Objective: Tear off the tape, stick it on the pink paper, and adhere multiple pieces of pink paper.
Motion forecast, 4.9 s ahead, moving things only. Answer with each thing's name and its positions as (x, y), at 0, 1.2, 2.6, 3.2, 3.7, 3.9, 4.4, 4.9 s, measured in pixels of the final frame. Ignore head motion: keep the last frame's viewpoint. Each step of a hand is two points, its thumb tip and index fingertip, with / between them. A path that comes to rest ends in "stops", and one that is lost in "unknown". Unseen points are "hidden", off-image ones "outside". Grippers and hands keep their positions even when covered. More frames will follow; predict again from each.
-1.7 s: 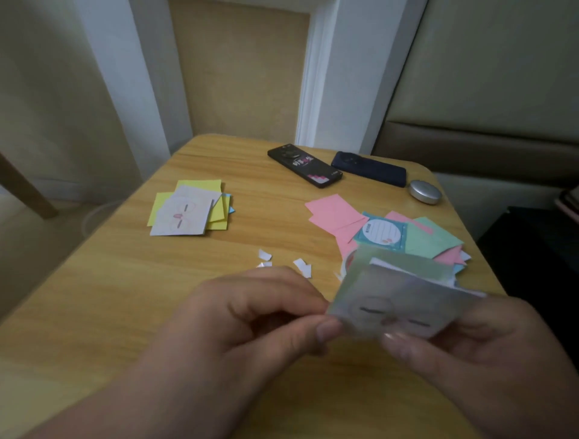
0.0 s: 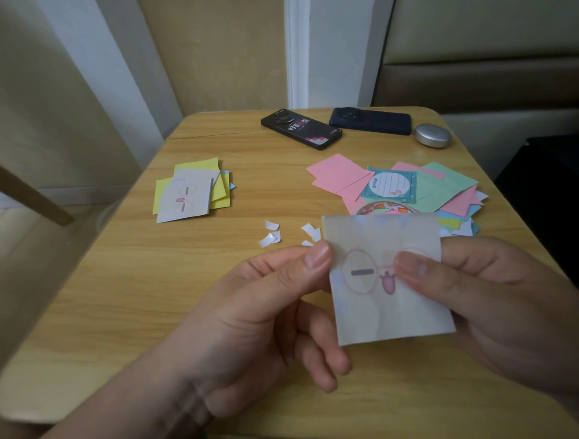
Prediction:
paper square with cartoon face and pink back: (387, 279) (374, 273) (373, 310) (369, 314) (377, 323) (375, 321) (389, 346) (356, 320)
left hand: (335, 252)/(355, 292) (362, 291)/(344, 341) (363, 287)/(353, 257) (364, 298)/(366, 261) (363, 295)/(373, 262) (367, 300)/(378, 263) (369, 311)/(375, 272) (354, 260)/(345, 300)
right hand: (407, 271)/(356, 278) (389, 265)/(374, 296) (383, 289)/(398, 292) (370, 281)/(382, 292) (366, 291)/(379, 286) (371, 290)/(383, 284) (379, 291)/(382, 292) (377, 268)/(389, 295)

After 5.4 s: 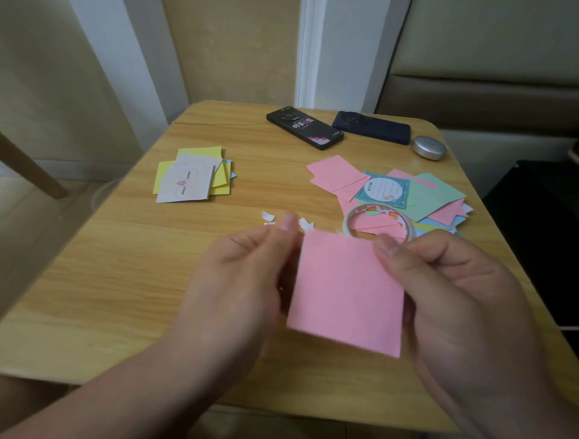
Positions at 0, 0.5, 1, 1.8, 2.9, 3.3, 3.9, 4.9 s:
paper square with cartoon face and pink back: (348, 290) (351, 281) (360, 269) (351, 262) (344, 288) (350, 290) (344, 310) (338, 265)
left hand: (294, 211)/(320, 263) (342, 260)/(346, 307) (382, 324)/(347, 231) (340, 317)/(349, 272) (351, 287)/(342, 304) (343, 289)/(337, 239) (351, 306)/(342, 268) (318, 250)/(292, 257)
right hand: (373, 245)/(383, 274) (354, 251)/(352, 272) (365, 251)/(353, 257) (379, 290)/(357, 258) (361, 283)/(345, 302) (378, 278)/(354, 302) (368, 292)/(352, 250) (351, 291)/(368, 244)

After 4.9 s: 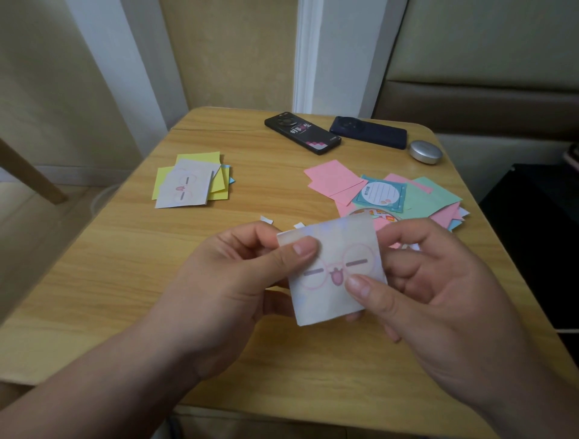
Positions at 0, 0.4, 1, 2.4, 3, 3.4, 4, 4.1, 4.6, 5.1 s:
paper square with cartoon face and pink back: (334, 270) (333, 281) (334, 286) (344, 287) (346, 322) (350, 256) (353, 272) (365, 303) (247, 227) (168, 176)
left hand: (314, 255)/(288, 262) (338, 250)/(324, 302) (335, 246)/(330, 318) (334, 275)/(346, 310) (313, 223)/(312, 300) (298, 249)/(302, 254) (325, 253)/(316, 280) (340, 272)/(335, 294) (223, 227)/(227, 205) (114, 142)/(115, 194)
right hand: (346, 295)/(363, 248) (354, 282)/(360, 300) (312, 402)/(317, 356) (359, 252)/(365, 304) (362, 270)/(359, 305) (365, 290)/(364, 286) (371, 245)/(390, 250) (359, 223)/(360, 226) unknown

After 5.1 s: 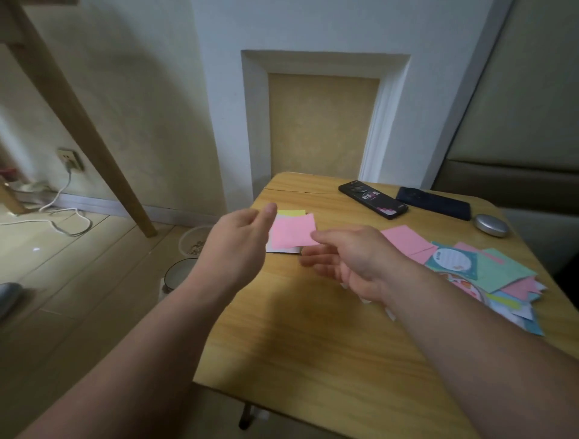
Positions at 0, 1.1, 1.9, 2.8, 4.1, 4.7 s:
roll of white double-sided tape: (461, 290) (464, 302) (460, 311) (471, 341) (485, 339) (469, 361)
left hand: (273, 207)/(264, 242) (412, 291)/(402, 291) (452, 277)/(455, 277) (471, 284)/(469, 282) (396, 275)/(394, 264) (416, 268)/(418, 276)
right hand: (311, 239)/(314, 240) (452, 310)/(442, 287) (448, 300)/(455, 259) (465, 288)/(444, 292) (454, 320)/(443, 266) (448, 337)/(440, 310)

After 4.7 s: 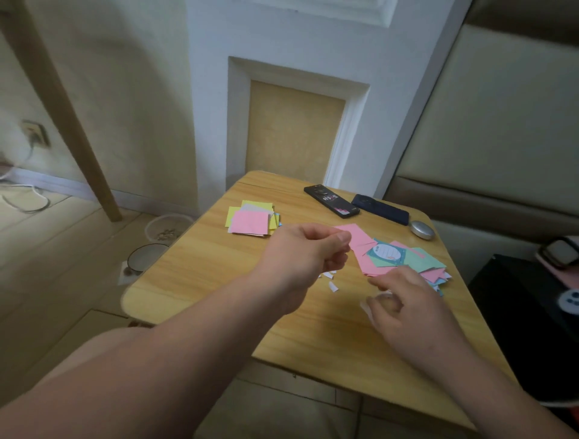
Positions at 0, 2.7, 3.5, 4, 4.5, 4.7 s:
roll of white double-sided tape: (380, 312) (393, 315) stops
left hand: (346, 237)/(346, 243) (367, 294)/(385, 262) (357, 292)/(382, 259) (353, 292)/(387, 254) (362, 288)/(384, 258) (359, 281)/(380, 263)
right hand: (368, 296)/(365, 277) (384, 255)/(372, 265) (382, 259)/(370, 264) (384, 257)/(370, 263) (381, 260)/(375, 268) (377, 266)/(372, 273)

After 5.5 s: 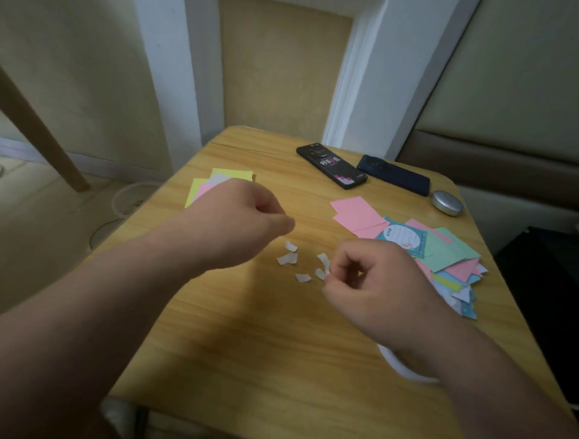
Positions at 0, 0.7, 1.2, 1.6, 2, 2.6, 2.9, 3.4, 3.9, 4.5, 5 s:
small piece of white tape: (327, 272) (311, 273) (311, 273) (311, 273) hidden hidden hidden hidden hidden hidden hidden
pink paper square: (357, 214) (354, 212) (351, 206) (374, 216) (412, 287) (417, 340) (430, 302) (437, 307) (439, 311) (456, 315) (439, 327)
left hand: (295, 216)/(289, 229) (298, 211)/(286, 228) (302, 193)/(290, 228) (313, 210)/(314, 189) (383, 284)/(372, 233) (401, 330)/(388, 265) (393, 315)/(373, 258) (381, 316)/(402, 270) (399, 314)/(413, 280) (389, 298)/(436, 295) (353, 308)/(367, 176)
right hand: (325, 280)/(336, 286) (358, 203)/(372, 202) (339, 213)/(361, 191) (376, 211)/(376, 193) (457, 284)/(424, 260) (413, 313)/(395, 313) (436, 300)/(411, 276) (429, 297)/(411, 290) (442, 305)/(418, 308) (458, 334)/(448, 340) (406, 369)/(410, 340)

